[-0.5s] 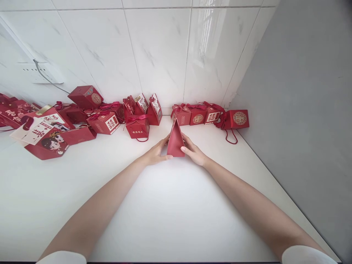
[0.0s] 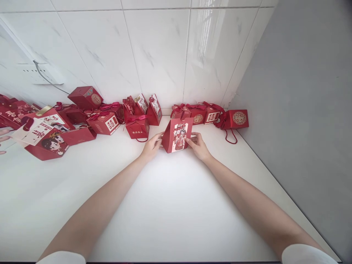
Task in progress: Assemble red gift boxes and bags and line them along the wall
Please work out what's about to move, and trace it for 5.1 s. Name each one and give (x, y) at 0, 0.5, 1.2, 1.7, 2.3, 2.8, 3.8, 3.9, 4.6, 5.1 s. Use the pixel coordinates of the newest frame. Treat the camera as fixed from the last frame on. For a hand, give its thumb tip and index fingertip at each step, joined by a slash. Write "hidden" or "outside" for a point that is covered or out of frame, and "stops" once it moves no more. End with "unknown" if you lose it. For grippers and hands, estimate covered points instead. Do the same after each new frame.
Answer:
red triangular gift box with wedding couple print: (177, 136) (173, 137) (172, 136) (172, 137) (172, 138) (164, 138) (177, 148) (178, 148) (181, 152) (184, 152)
left hand: (163, 140)/(165, 133) (162, 139)/(166, 136) (162, 139)/(165, 135) (164, 140)/(165, 135) (164, 139)/(165, 134) (152, 131)/(162, 134) (171, 152)/(172, 141) (173, 154)/(172, 141) (176, 158)/(174, 147) (176, 158)/(176, 147)
right hand: (187, 138)/(189, 134) (183, 144)/(180, 148) (184, 143)/(184, 150) (182, 145)/(184, 152) (182, 146)/(180, 151) (182, 147)/(188, 156) (196, 139)/(196, 133) (193, 140)/(193, 132) (198, 136)/(187, 128) (205, 141)/(201, 139)

